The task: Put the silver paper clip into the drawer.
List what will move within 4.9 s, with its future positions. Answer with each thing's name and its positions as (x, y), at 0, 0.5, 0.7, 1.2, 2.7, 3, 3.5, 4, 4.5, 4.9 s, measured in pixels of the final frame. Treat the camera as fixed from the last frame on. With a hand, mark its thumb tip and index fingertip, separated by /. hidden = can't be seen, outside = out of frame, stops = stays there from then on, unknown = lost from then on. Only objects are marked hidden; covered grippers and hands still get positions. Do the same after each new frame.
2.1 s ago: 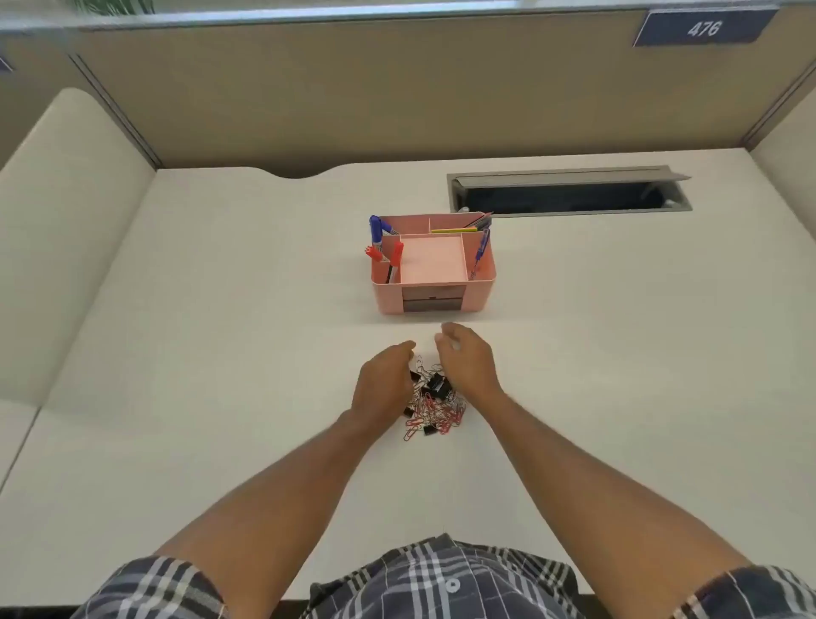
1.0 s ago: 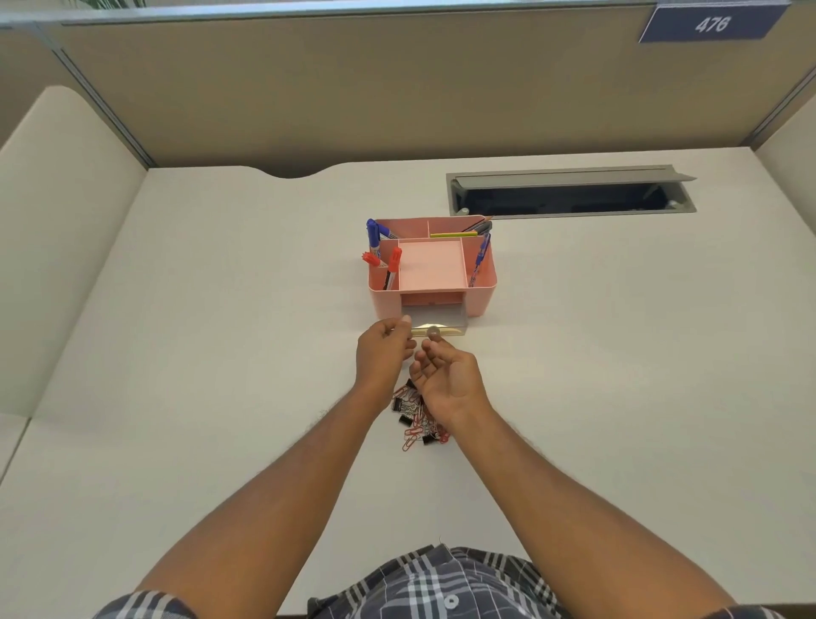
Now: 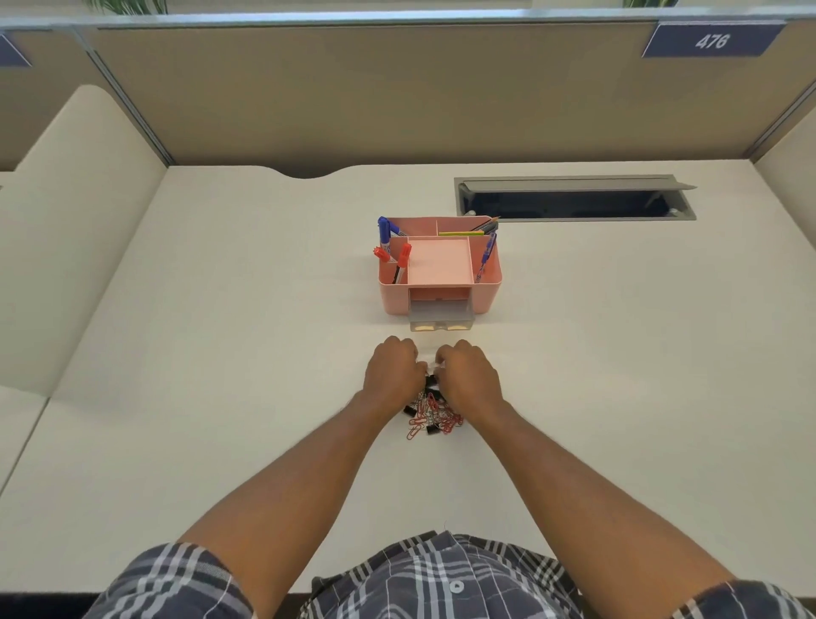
silver paper clip: hidden hidden hidden hidden (408, 353) (430, 306) hidden hidden hidden hidden
red paper clip: hidden hidden hidden hidden (441, 364) (447, 298) (432, 319) (432, 319) (432, 319) hidden
left hand: (421, 360)/(410, 357) (404, 369)/(408, 362) (402, 373)/(409, 375) (398, 373)/(407, 373) (396, 361)/(403, 357) (418, 316)/(427, 313) (417, 372)/(416, 372) (423, 376)/(414, 374) (407, 402)/(415, 390) (421, 310)/(430, 309)
right hand: (446, 369)/(443, 363) (439, 368)/(438, 368) (444, 372)/(445, 379) (445, 375)/(444, 383) (452, 370)/(446, 370) (461, 303)/(454, 304) (438, 379)/(436, 380) (437, 385)/(441, 385) (448, 379)/(449, 387) (460, 310)/(451, 309)

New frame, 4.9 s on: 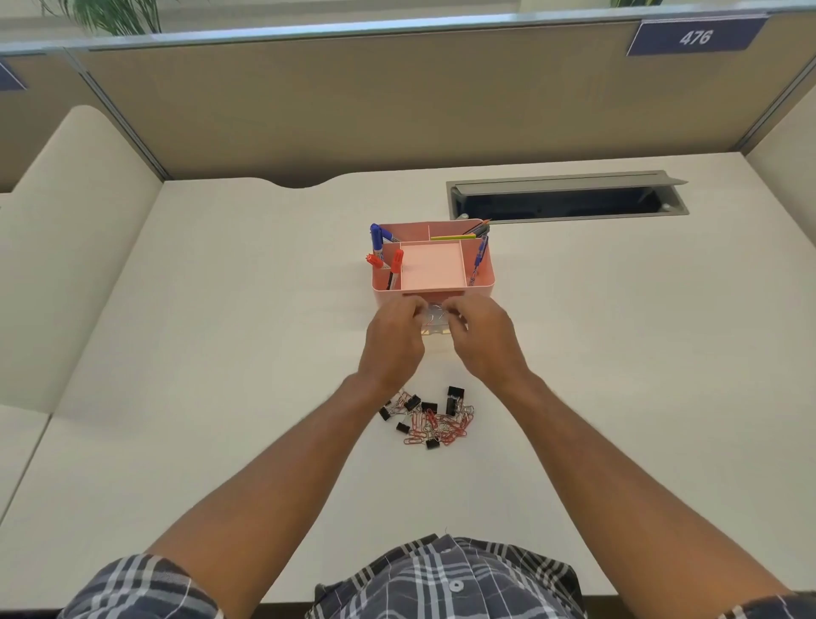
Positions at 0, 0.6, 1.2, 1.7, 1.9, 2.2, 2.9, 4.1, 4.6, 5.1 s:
left hand: (415, 314)/(424, 313) (380, 351)/(385, 336) (372, 415)/(383, 400) (392, 394)/(402, 377) (386, 395)/(396, 383) (386, 395)/(395, 391) (381, 397)/(392, 393) (412, 391)/(413, 390) (404, 386)/(408, 396) (418, 303)/(426, 305)
right hand: (453, 313)/(444, 313) (476, 355)/(470, 338) (415, 403)/(414, 392) (438, 384)/(433, 376) (423, 395)/(420, 392) (431, 392)/(429, 397) (431, 390)/(428, 396) (447, 396)/(443, 395) (464, 372)/(457, 374) (452, 301)/(439, 300)

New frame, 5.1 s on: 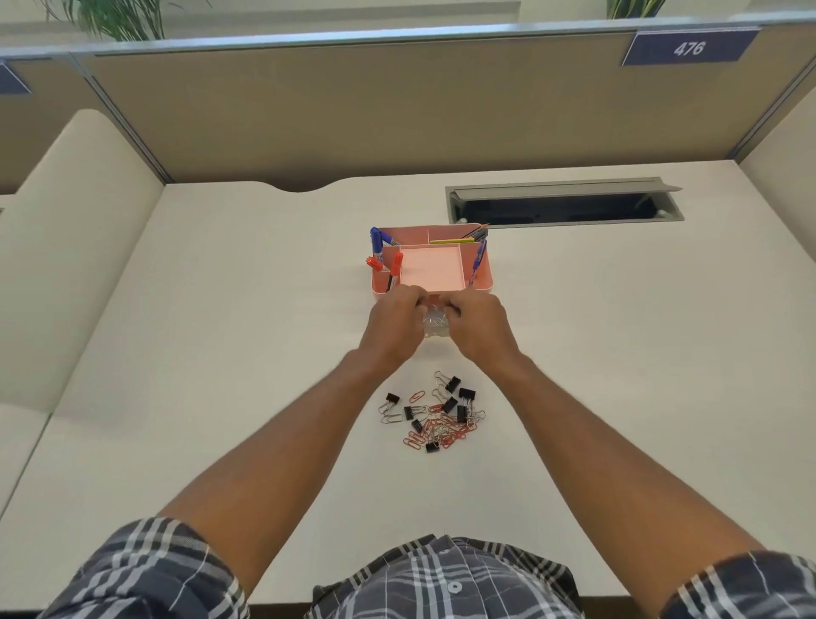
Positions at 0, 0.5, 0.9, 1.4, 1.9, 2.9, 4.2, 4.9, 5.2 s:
red paper clip: (417, 396) (417, 396) (421, 395) (416, 383) (415, 375) hidden hidden hidden hidden
left hand: (417, 305)/(425, 307) (413, 396)/(406, 395) (407, 394)/(405, 398) (403, 386)/(404, 395) (403, 378)/(404, 385) (368, 396)/(373, 392) (385, 403)/(385, 409) (385, 397)/(388, 399) (383, 396)/(388, 398)
right hand: (450, 303)/(438, 303) (448, 386)/(449, 390) (452, 385)/(450, 385) (447, 379)/(447, 388) (440, 386)/(442, 385) (413, 405)/(389, 396) (437, 390)/(433, 400) (436, 411)/(429, 414) (432, 400)/(425, 398)

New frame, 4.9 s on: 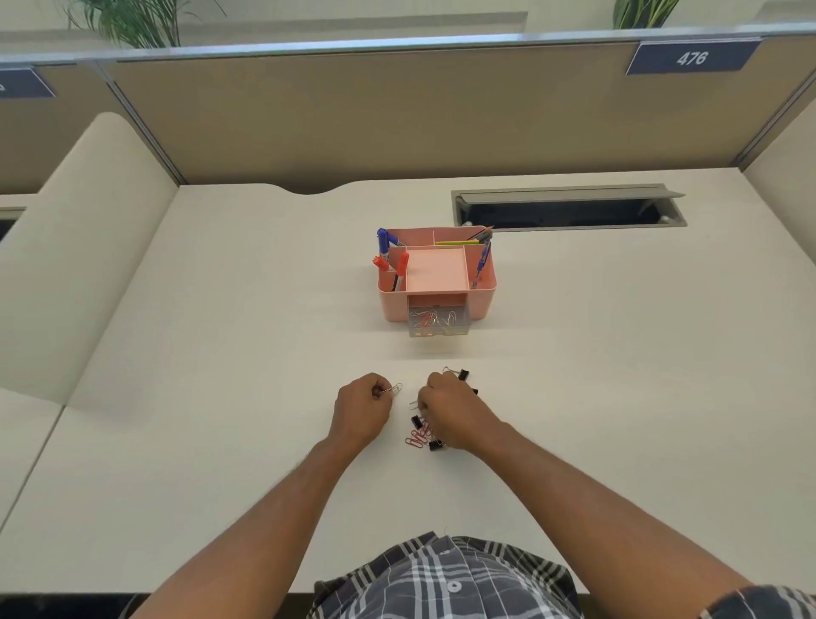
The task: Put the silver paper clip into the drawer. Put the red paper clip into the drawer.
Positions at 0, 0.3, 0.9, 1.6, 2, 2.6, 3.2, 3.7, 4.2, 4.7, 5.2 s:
silver paper clip: (394, 389) (394, 388) (410, 323) (419, 322) hidden hidden hidden hidden hidden hidden hidden
red paper clip: hidden hidden hidden hidden hidden hidden hidden hidden (419, 375) (418, 373) (426, 316)
left hand: (388, 394)/(392, 396) (387, 393)/(391, 395) (410, 329)/(413, 333) (402, 329)/(413, 320) (425, 400)/(428, 395) (404, 378)/(406, 375) (421, 401)/(418, 399) (415, 401)/(415, 401) (411, 381)/(415, 383) (412, 378)/(416, 379) (419, 319)/(423, 320)
right hand: (438, 409)/(431, 412) (435, 398)/(427, 396) (454, 318)/(446, 319) (493, 346)/(482, 336) (465, 395)/(464, 394) (444, 395)/(437, 390) (466, 380)/(462, 373) (454, 407)/(446, 412) (449, 381)/(444, 379) (456, 382)/(453, 385) (466, 306)/(458, 309)

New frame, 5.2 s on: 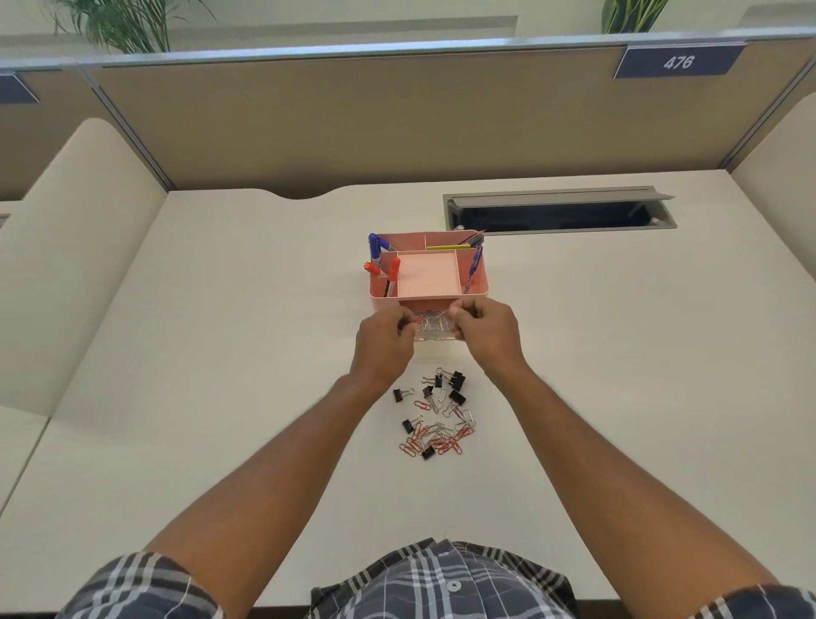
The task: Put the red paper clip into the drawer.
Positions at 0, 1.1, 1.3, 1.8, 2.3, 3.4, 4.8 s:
red paper clip: (422, 405) (419, 401) (419, 400) (416, 392) (414, 359) hidden hidden
left hand: (411, 325)/(416, 325) (413, 402)/(412, 407) (408, 399)/(409, 405) (406, 390)/(407, 398) (408, 360)/(406, 371) (414, 417)/(418, 408) (409, 317)/(417, 316)
right hand: (458, 311)/(451, 314) (452, 405)/(449, 404) (454, 405)/(453, 410) (467, 383)/(461, 388) (448, 362)/(446, 373) (464, 416)/(459, 416) (447, 314)/(436, 310)

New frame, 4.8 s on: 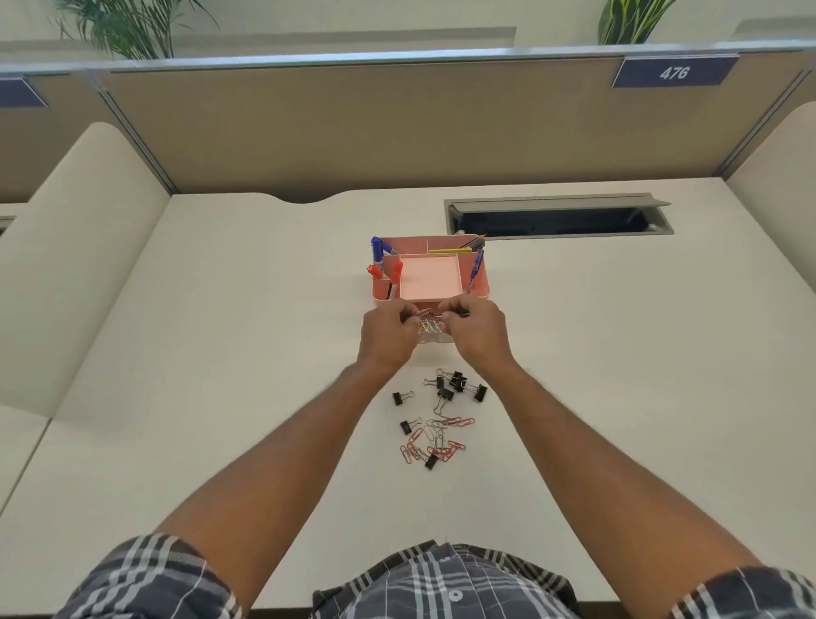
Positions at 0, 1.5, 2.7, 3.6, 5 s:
left hand: (412, 319)/(419, 318) (418, 414)/(422, 419) (425, 429)/(425, 415) (428, 420)/(424, 421) (408, 365)/(414, 364)
right hand: (450, 316)/(438, 312) (464, 411)/(455, 410) (441, 423)/(443, 420) (467, 410)/(464, 415) (461, 359)/(451, 362)

